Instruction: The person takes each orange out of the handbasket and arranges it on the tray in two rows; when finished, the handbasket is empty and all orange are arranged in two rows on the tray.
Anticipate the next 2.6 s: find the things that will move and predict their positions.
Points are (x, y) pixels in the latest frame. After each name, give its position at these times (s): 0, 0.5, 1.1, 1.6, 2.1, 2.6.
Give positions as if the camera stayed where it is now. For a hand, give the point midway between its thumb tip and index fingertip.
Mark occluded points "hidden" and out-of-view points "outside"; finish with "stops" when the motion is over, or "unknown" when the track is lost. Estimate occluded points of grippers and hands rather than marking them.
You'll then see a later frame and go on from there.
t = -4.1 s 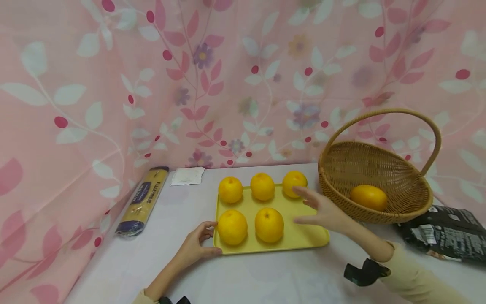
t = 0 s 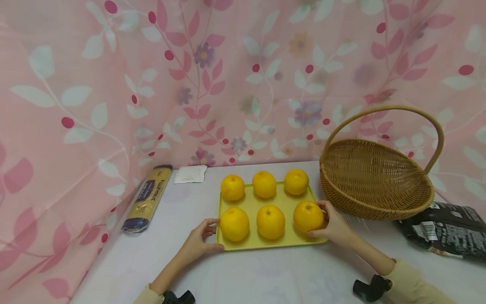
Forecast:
orange: (308, 218) (306, 217) (299, 213) (287, 204) (304, 215) hidden
left hand: (220, 234) (220, 234) (208, 223) (208, 215) (210, 230) unknown
right hand: (310, 219) (307, 215) (313, 209) (283, 205) (303, 214) unknown

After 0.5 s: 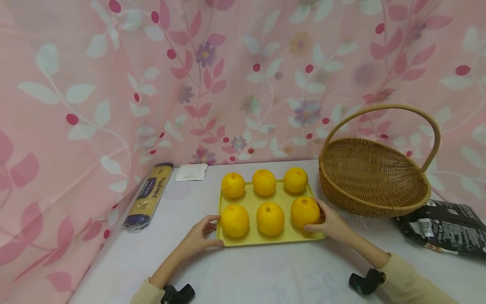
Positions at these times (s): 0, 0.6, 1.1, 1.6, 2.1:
orange: (305, 214) (298, 210) (286, 201) (303, 212) hidden
left hand: (221, 230) (209, 219) (208, 211) (211, 227) unknown
right hand: (306, 213) (312, 207) (283, 202) (302, 211) unknown

